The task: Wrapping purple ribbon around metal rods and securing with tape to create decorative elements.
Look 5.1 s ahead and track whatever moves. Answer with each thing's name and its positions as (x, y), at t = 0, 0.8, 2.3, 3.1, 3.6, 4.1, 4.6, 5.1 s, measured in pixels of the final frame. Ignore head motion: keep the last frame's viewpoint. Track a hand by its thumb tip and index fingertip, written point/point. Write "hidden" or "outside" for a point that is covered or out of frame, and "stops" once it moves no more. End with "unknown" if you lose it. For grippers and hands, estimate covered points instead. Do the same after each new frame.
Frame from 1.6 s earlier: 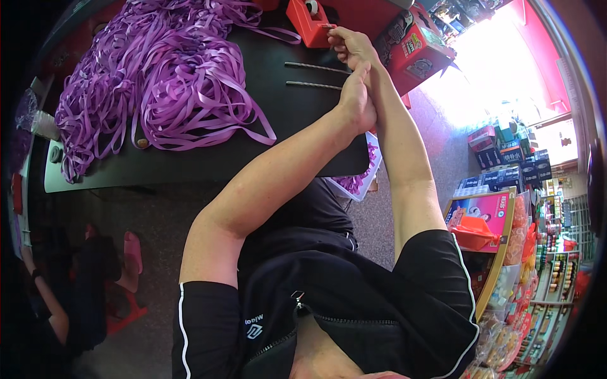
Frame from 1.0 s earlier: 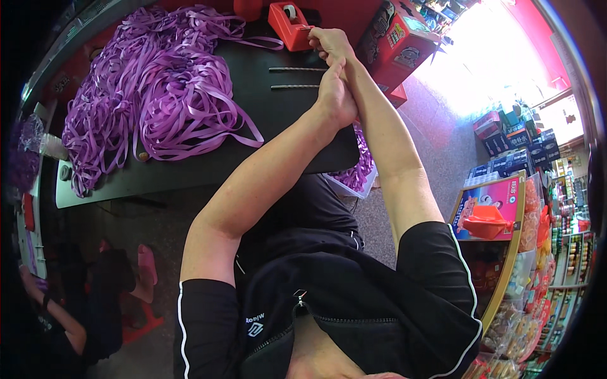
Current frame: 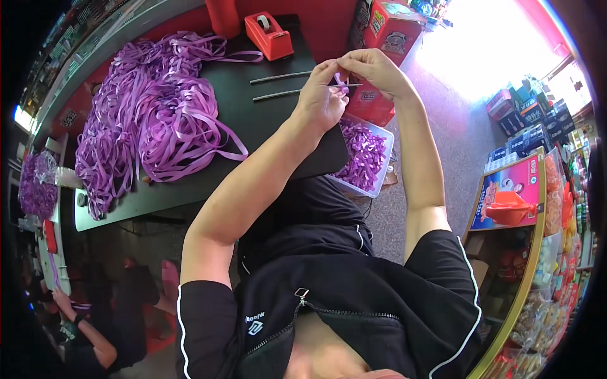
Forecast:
right hand: (342, 61)/(338, 71) (349, 69)/(342, 70) (337, 82)/(350, 82) (338, 87)/(321, 83) (343, 86)/(331, 83) (350, 75)/(345, 79) (366, 62)/(359, 74) (355, 62)/(354, 79)

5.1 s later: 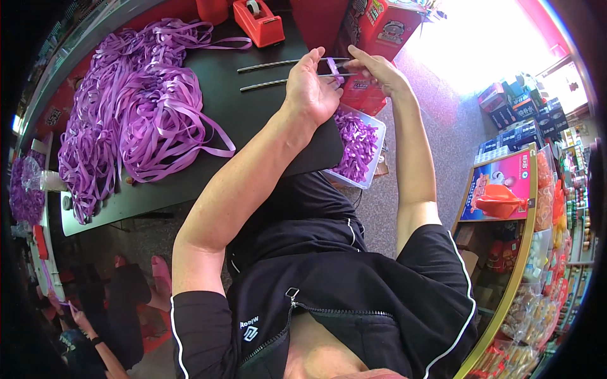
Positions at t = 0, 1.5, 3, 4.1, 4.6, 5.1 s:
purple ribbon strip: (335, 70) (335, 71) (335, 74) (337, 71) (324, 65) (347, 74)
right hand: (351, 50)/(349, 68) (326, 69)/(319, 70) (333, 63)/(341, 59) (333, 68)/(330, 71) (341, 51)/(335, 51) (341, 62)/(335, 54)

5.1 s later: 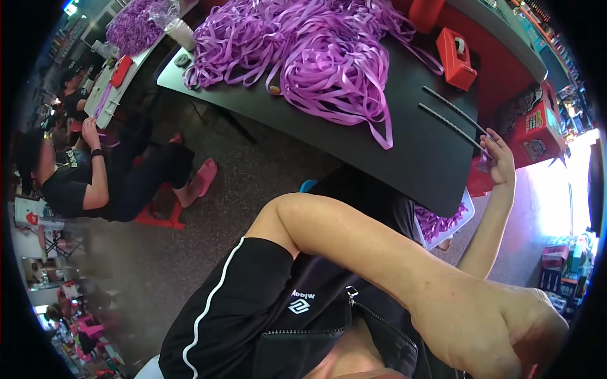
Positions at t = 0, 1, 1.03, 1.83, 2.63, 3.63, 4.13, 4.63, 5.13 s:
purple ribbon strip: hidden hidden hidden hidden hidden hidden hidden (333, 236) (455, 233)
right hand: (488, 140)/(487, 130) (489, 147)/(480, 152) (486, 147)/(476, 152) (488, 139)/(485, 131) (499, 184)/(501, 180) (357, 57)/(361, 53) (350, 43)/(354, 36) (404, 274)/(401, 264) (468, 246)/(472, 240)

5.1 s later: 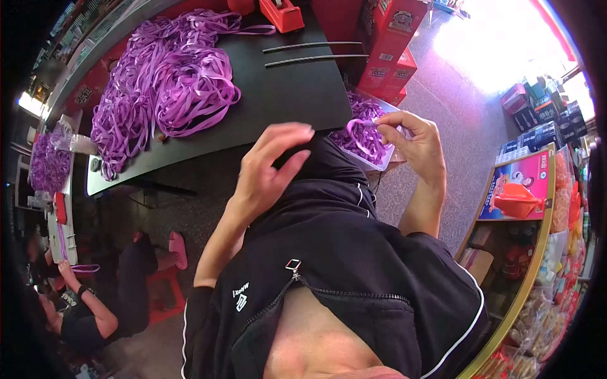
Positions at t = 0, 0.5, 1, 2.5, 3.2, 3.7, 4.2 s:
purple ribbon strip: (360, 131) (361, 145) (356, 158) (345, 61) (338, 65) (337, 71) (332, 85)
left hand: (305, 153)/(308, 135) (350, 143)/(353, 142) (350, 149)/(354, 149) (345, 40)/(338, 40) (339, 42)/(334, 41) stops
right hand: (381, 131)/(380, 124) (385, 136)/(377, 125) (366, 147)/(355, 143) (349, 56)/(348, 52) (350, 52)/(344, 51) (336, 79)/(336, 77) (332, 124)/(331, 124)

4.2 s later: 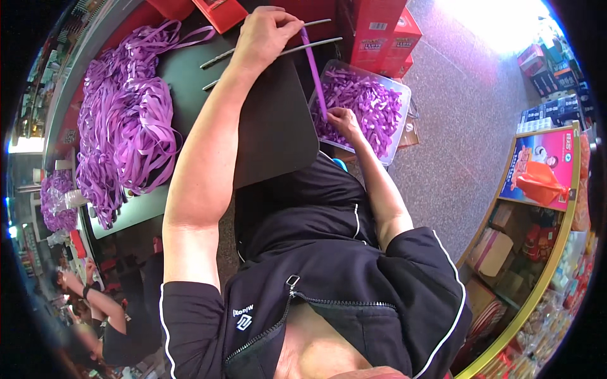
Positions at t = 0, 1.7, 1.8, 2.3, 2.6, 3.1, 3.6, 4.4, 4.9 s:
purple ribbon strip: (315, 74) (316, 76) (315, 76) (319, 79) (333, 92) (343, 110) (342, 110) (302, 2) (317, 29)
left hand: (301, 24)/(295, 20) (300, 22)/(293, 18) (299, 23)/(294, 19) (301, 24)/(293, 18) (304, 23)/(296, 19) (307, 22)/(301, 23) (307, 22)/(302, 23) (302, 33)/(307, 26) (296, 34)/(299, 26)
right hand: (326, 115)/(326, 114) (329, 120)/(329, 111) (329, 127)/(330, 117) (333, 136)/(332, 129) (354, 158)/(353, 152) (365, 200)/(369, 195) (365, 201)/(367, 195) unknown

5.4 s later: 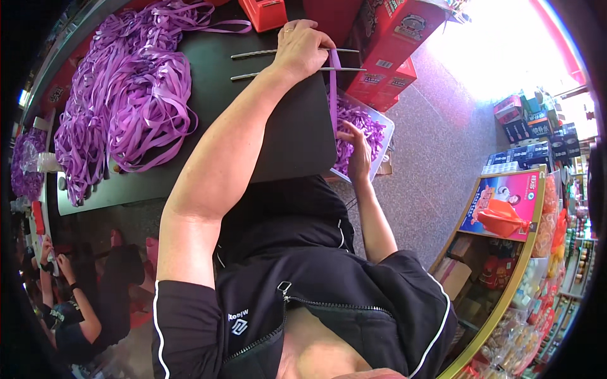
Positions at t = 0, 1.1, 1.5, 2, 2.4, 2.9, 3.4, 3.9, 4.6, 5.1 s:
purple ribbon strip: (334, 90) (344, 92) (345, 93) (342, 43) (335, 52) (338, 60) stops
left hand: (321, 49)/(330, 43) (322, 48)/(332, 46) (322, 49)/(331, 46) (324, 49)/(333, 46) (323, 49)/(328, 46) (325, 51)/(330, 43) (325, 35)/(337, 26) (332, 53)/(334, 68) (293, 28)/(320, 43) (305, 28)/(333, 39)
right hand: (363, 133)/(347, 121) (398, 144)/(371, 121) (398, 150)/(374, 129) (402, 17)/outside (355, 24)/(338, 19) (352, 78)/(344, 66) (366, 74)/(348, 71) (351, 50)/(344, 55) outside outside

